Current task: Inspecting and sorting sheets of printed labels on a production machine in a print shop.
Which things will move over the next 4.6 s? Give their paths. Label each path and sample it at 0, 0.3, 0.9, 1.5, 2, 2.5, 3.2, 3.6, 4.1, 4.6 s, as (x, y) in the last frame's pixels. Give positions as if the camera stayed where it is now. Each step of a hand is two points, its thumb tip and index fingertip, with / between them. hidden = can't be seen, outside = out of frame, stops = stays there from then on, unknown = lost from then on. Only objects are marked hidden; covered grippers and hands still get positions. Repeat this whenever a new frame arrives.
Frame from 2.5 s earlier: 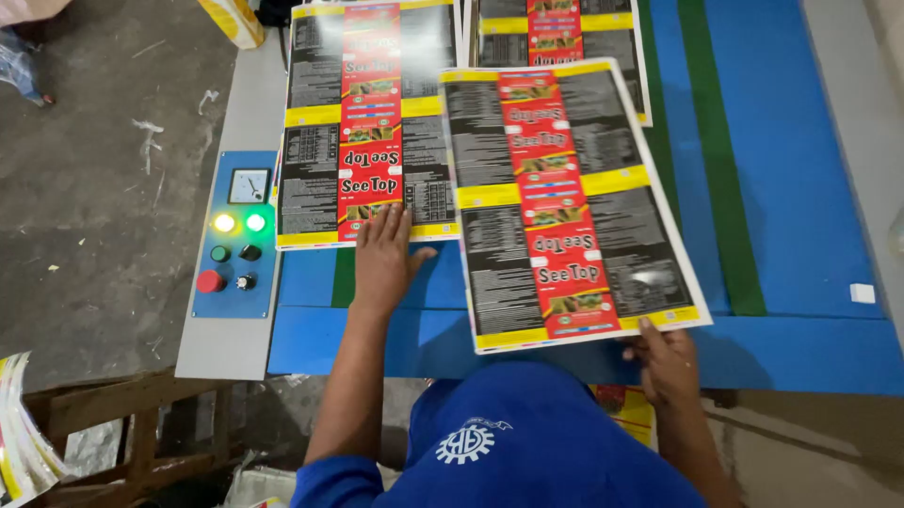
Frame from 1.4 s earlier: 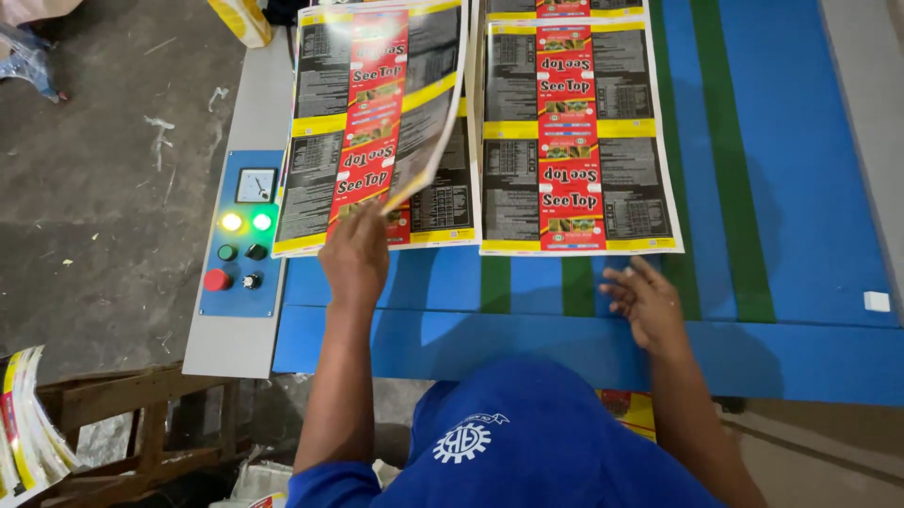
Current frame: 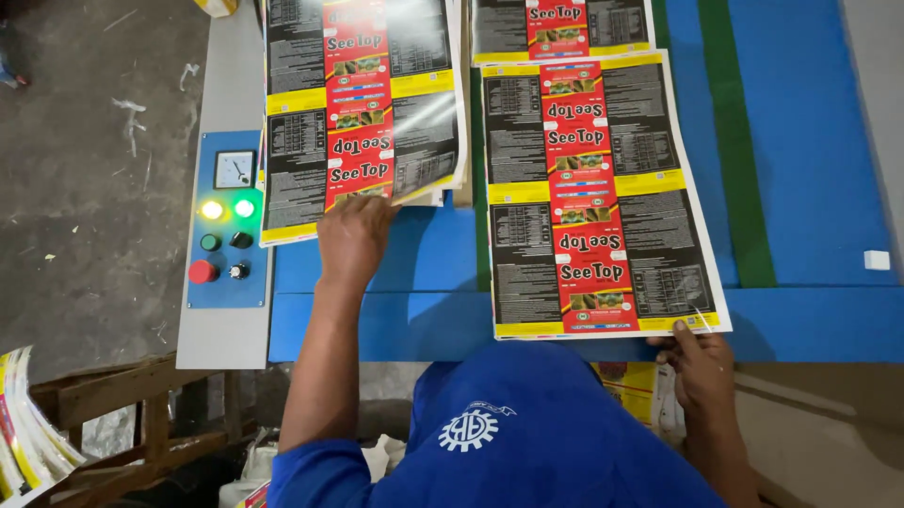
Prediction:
printed label sheet: (583, 189) (563, 170) (581, 31) (581, 31) (581, 31) (581, 31) hidden hidden hidden hidden
printed label sheet: (359, 96) (362, 100) (372, 102) (490, 158) (585, 181) (574, 170) (580, 66) stops
printed label sheet: hidden hidden hidden (328, 99) (361, 86) (369, 97) (392, 109) (461, 146) (574, 169) (584, 184)
printed label sheet: hidden hidden hidden hidden hidden hidden hidden (321, 130) (385, 103) (381, 91)
left hand: (389, 208)/(387, 208) (397, 220)/(398, 216) (417, 231)/(416, 218) (448, 236)/(445, 223) (396, 212)/(392, 206) (410, 233)/(401, 227) (442, 241)/(443, 225) (507, 282)/(501, 260) (421, 250)/(412, 222) (380, 198)/(375, 191)
right hand: (680, 323)/(673, 316) (651, 301)/(643, 296) (618, 269)/(619, 252) (612, 283)/(606, 276) (685, 322)/(680, 313) (656, 306)/(648, 300) (593, 272)/(589, 253) (573, 265)/(563, 259) (686, 306)/(683, 298) (682, 320)/(675, 313)

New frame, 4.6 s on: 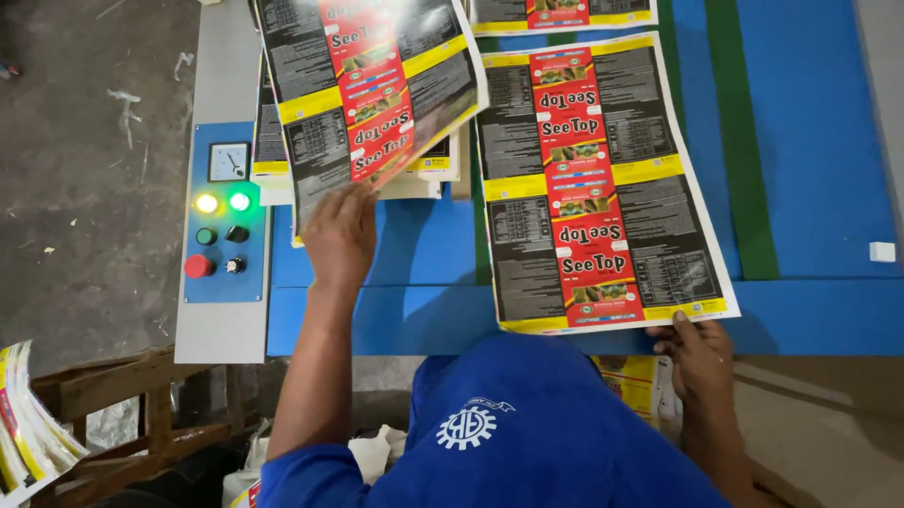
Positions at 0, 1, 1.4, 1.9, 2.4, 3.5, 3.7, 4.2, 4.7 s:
printed label sheet: (579, 179) outside outside outside outside hidden hidden hidden hidden
printed label sheet: (371, 85) (459, 135) (521, 147) (585, 178) (558, 150) (529, 39) stops
holographic printed label sheet: hidden (309, 37) (309, 37) (343, 42) (348, 86) (459, 152) (518, 160) (574, 175) (556, 140)
printed label sheet: hidden hidden hidden hidden hidden (248, 82) (248, 82) (327, 67) (335, 94)
left hand: (372, 194)/(367, 187) (503, 293)/(509, 270) (399, 203)/(386, 175) (391, 197)/(379, 174) (399, 215)/(396, 221) (445, 232)/(448, 212) (399, 183)/(381, 149) (366, 180)/(362, 175) (390, 205)/(384, 211)
right hand: (679, 314)/(673, 307) (565, 256)/(555, 254) (635, 279)/(629, 272) (678, 319)/(670, 313) (645, 290)/(640, 284) (609, 272)/(604, 267) (653, 295)/(648, 286) (687, 316)/(682, 309) (663, 269)/(659, 266)

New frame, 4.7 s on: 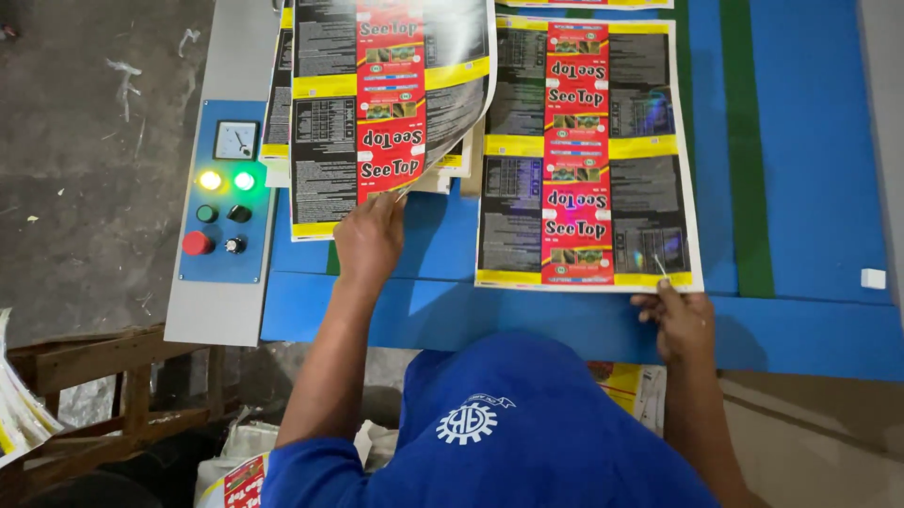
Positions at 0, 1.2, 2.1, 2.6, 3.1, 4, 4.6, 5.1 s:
holographic printed label sheet: (576, 147) (607, 2) (607, 2) hidden hidden hidden hidden hidden
printed label sheet: (390, 85) (492, 146) (579, 166) (574, 91) (589, 28) (589, 28) hidden hidden
printed label sheet: hidden (325, 31) (383, 61) (388, 77) (449, 139) (601, 184) (578, 120) (588, 56)
printed label sheet: hidden hidden hidden hidden (302, 60) (378, 45) (398, 83) (449, 127)
left hand: (400, 200)/(393, 206) (482, 240)/(480, 210) (408, 186)/(402, 192) (419, 209)/(417, 202) (519, 288)/(526, 265) (387, 174)/(383, 167) (418, 208)/(414, 202) (512, 274)/(519, 249)
right hand: (663, 281)/(659, 277) (614, 273)/(609, 262) (670, 308)/(664, 300) (657, 211)/(651, 206) (559, 268)/(551, 257) (705, 324)/(700, 318) (666, 241)/(661, 238) (558, 276)/(550, 259)

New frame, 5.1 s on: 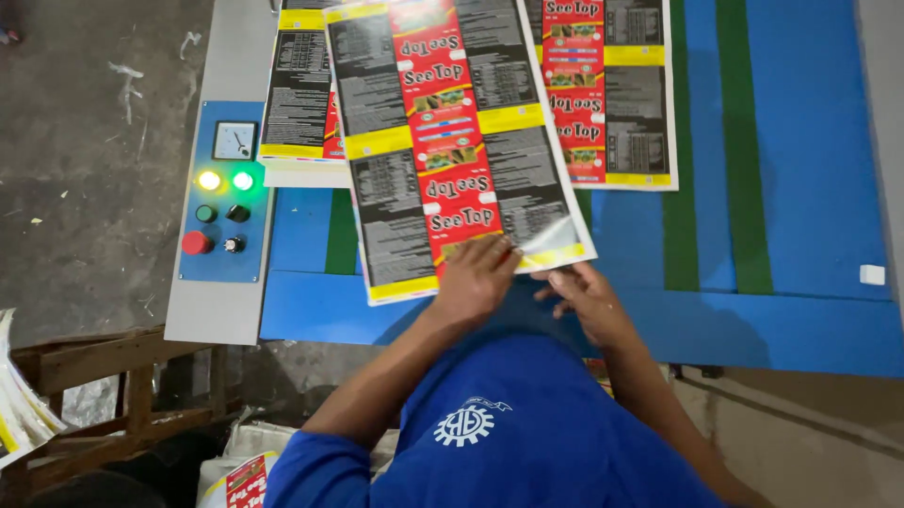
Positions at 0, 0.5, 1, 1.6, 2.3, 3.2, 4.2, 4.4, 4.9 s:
printed label sheet: (445, 130) (543, 153) (601, 185) (572, 129) (580, 40) (580, 40) hidden hidden hidden
printed label sheet: (299, 63) (299, 63) (375, 48) (390, 81) (458, 142) (587, 184) (584, 69) stops
printed label sheet: hidden hidden hidden hidden (301, 69) (369, 43) (417, 115) (459, 140) (538, 160)
left hand: (510, 276)/(518, 251) (413, 178)/(399, 143) (388, 170)/(383, 166) (413, 200)/(408, 201) (521, 289)/(522, 258) (379, 166)/(378, 167) (478, 255)/(481, 237) (525, 289)/(531, 266) (420, 173)/(390, 130)
right hand: (557, 278)/(549, 261) (655, 299)/(651, 288) (690, 332)/(684, 323) (650, 258)/(646, 255) (569, 273)/(559, 267) (677, 328)/(670, 321) (589, 271)/(586, 252) (556, 274)/(550, 264) (642, 301)/(635, 294)

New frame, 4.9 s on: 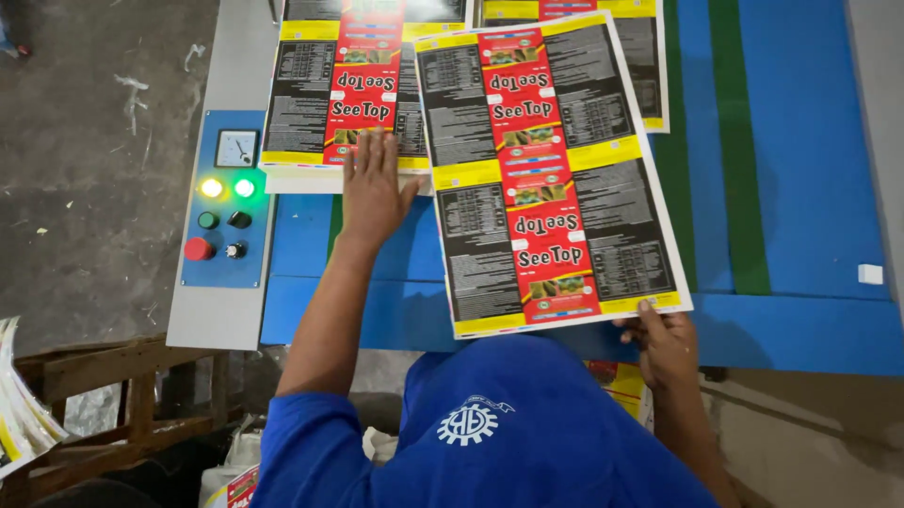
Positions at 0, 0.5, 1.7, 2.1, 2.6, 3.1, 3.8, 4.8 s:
printed label sheet: (535, 164) (587, 189) (609, 61) (609, 61) (609, 61) (609, 61) hidden hidden
printed label sheet: (367, 40) (367, 45) (452, 147) (512, 159) (594, 178) (572, 180) (539, 56) (539, 56)
printed label sheet: hidden hidden (322, 63) (322, 63) (322, 63) (378, 57) (377, 109) (571, 187)
left hand: (419, 177)/(388, 135) (379, 165)/(378, 169) (521, 294)/(534, 271) (454, 198)/(447, 169) (406, 178)/(375, 136) (387, 175)/(385, 175) (452, 242)/(454, 222) (397, 181)/(384, 149)
right hand: (640, 303)/(634, 295) (681, 326)/(676, 319) (563, 285)/(555, 268) (630, 291)/(625, 283) (689, 325)/(684, 317) (667, 318)/(660, 312) (623, 264)/(625, 247) (683, 323)/(679, 314)

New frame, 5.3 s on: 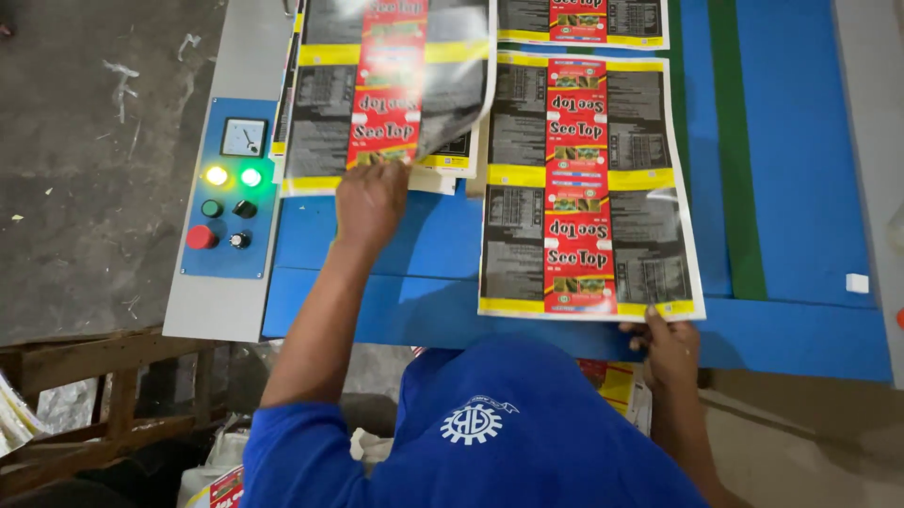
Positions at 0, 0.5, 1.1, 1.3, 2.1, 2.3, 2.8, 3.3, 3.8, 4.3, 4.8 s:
printed label sheet: (576, 178) (574, 17) (574, 17) (574, 17) (574, 17) (574, 17) (574, 17) hidden hidden hidden hidden
printed label sheet: (391, 56) (402, 99) (474, 151) (530, 156) (565, 189) (568, 159) (602, 45) stops
printed label sheet: hidden (257, 19) (257, 19) (257, 19) (373, 69) (382, 94) (472, 179) (558, 184) (592, 207) (580, 207) (585, 145)
printed label sheet: hidden hidden hidden hidden hidden hidden (361, 87) (361, 87) (361, 87) (423, 102) (444, 128)
left hand: (402, 166)/(395, 178) (438, 239)/(444, 220) (440, 214)/(442, 199) (409, 172)/(382, 125) (406, 182)/(397, 190) (402, 195)/(396, 204) (499, 273)/(504, 255) (444, 193)/(447, 173) (396, 166)/(391, 146) (382, 153)/(382, 154) (395, 173)/(396, 173)
right hand: (649, 310)/(644, 307) (632, 266)/(639, 250) (611, 282)/(606, 280) (657, 306)/(656, 297) (661, 323)/(656, 317) (658, 274)/(652, 270) (594, 288)/(593, 270) (636, 306)/(632, 296) (661, 341)/(658, 331) (650, 337)/(646, 327) (641, 256)/(634, 249)

